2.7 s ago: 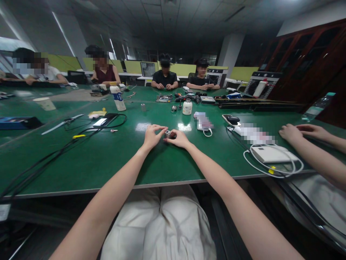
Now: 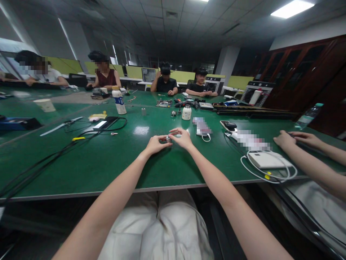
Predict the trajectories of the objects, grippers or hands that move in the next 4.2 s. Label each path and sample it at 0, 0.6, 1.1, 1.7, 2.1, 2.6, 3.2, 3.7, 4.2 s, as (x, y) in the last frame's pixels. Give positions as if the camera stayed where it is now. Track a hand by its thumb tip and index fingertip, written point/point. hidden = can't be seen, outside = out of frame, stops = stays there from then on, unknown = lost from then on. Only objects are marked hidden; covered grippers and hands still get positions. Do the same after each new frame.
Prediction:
right hand: (169, 135)/(170, 133) (179, 146)/(178, 140) (175, 134)/(175, 130) (169, 136)/(168, 133) (169, 136)/(170, 132) (176, 151)/(176, 146) (178, 147)/(177, 145) (167, 132)/(170, 131) (168, 132)/(171, 131)

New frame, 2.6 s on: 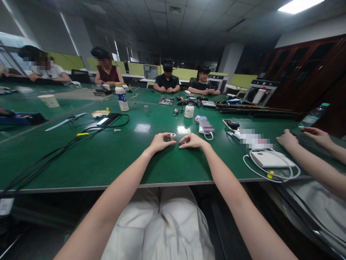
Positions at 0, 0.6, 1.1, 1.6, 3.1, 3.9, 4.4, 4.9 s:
right hand: (178, 148)/(178, 144) (180, 144)/(179, 142) (170, 130)/(172, 129) (171, 130)/(173, 129) (171, 133)/(171, 129) (180, 133)/(179, 129) (172, 133)/(171, 130) (174, 129)/(174, 127)

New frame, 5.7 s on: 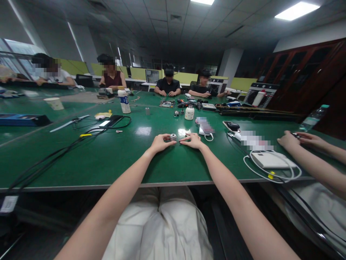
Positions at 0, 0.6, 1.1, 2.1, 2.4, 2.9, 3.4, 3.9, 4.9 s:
left hand: (177, 143)/(174, 138) (176, 143)/(174, 138) (177, 142)/(174, 136) (164, 134)/(163, 135) (173, 133)/(173, 133) (175, 135)/(176, 135) (174, 135)/(174, 135) (174, 134)/(174, 135) (164, 132)/(163, 132)
right hand: (180, 144)/(181, 140) (171, 134)/(169, 133) (178, 129)/(175, 135) (170, 144)/(172, 138) stops

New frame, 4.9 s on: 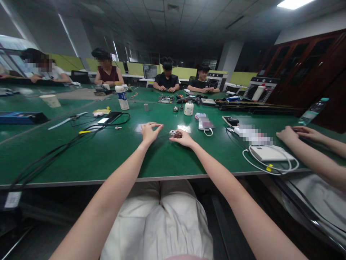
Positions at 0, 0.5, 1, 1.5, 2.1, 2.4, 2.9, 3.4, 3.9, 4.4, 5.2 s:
left hand: (163, 127)/(162, 127) (172, 130)/(174, 130) (175, 130)/(176, 126) (172, 127)/(171, 123) (165, 129)/(164, 125) (173, 130)/(173, 126) (174, 136)/(172, 126) (176, 140)/(173, 131) stops
right hand: (170, 140)/(172, 135) (170, 141)/(172, 134) (170, 140)/(173, 134) (169, 141)/(172, 134) (170, 140)/(172, 134) (169, 141)/(172, 134) (174, 132)/(171, 129) (179, 130)/(178, 129) (179, 135)/(178, 131) (172, 130)/(169, 128) (175, 127)/(175, 126)

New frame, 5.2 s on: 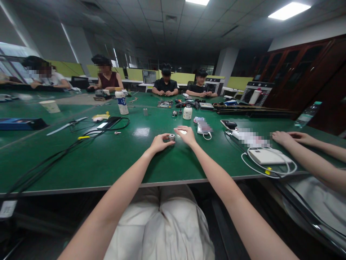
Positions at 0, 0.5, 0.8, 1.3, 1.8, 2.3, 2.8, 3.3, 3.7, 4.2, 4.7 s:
left hand: (175, 143)/(173, 136) (175, 143)/(173, 136) (175, 143)/(173, 136) (175, 143)/(173, 136) (175, 143)/(173, 136) (175, 142)/(173, 136) (174, 142)/(173, 136) (174, 143)/(173, 136) (174, 143)/(173, 136) (175, 138)/(173, 132) (164, 132)/(163, 132)
right hand: (174, 131)/(174, 131) (179, 137)/(180, 138) (176, 133)/(176, 132) (172, 130)/(171, 134) (175, 129)/(174, 130) (180, 142)/(179, 140) (172, 133)/(170, 133) (171, 134)/(168, 134) (171, 135)/(169, 134) (188, 123)/(184, 137) (189, 127)/(183, 137)

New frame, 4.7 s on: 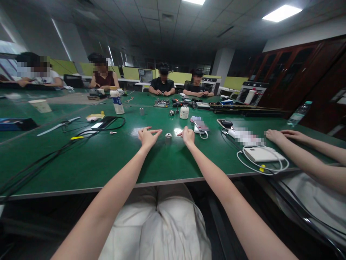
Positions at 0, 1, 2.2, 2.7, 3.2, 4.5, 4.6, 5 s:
left hand: (161, 131)/(160, 132) (169, 133)/(169, 132) (171, 139)/(170, 135) stops
right hand: (186, 127)/(180, 137) (184, 124)/(180, 138) (168, 134)/(167, 133) (174, 136)/(174, 136) (174, 131)/(173, 131) (174, 133)/(175, 134) (175, 139)/(176, 139) (175, 140)/(175, 139)

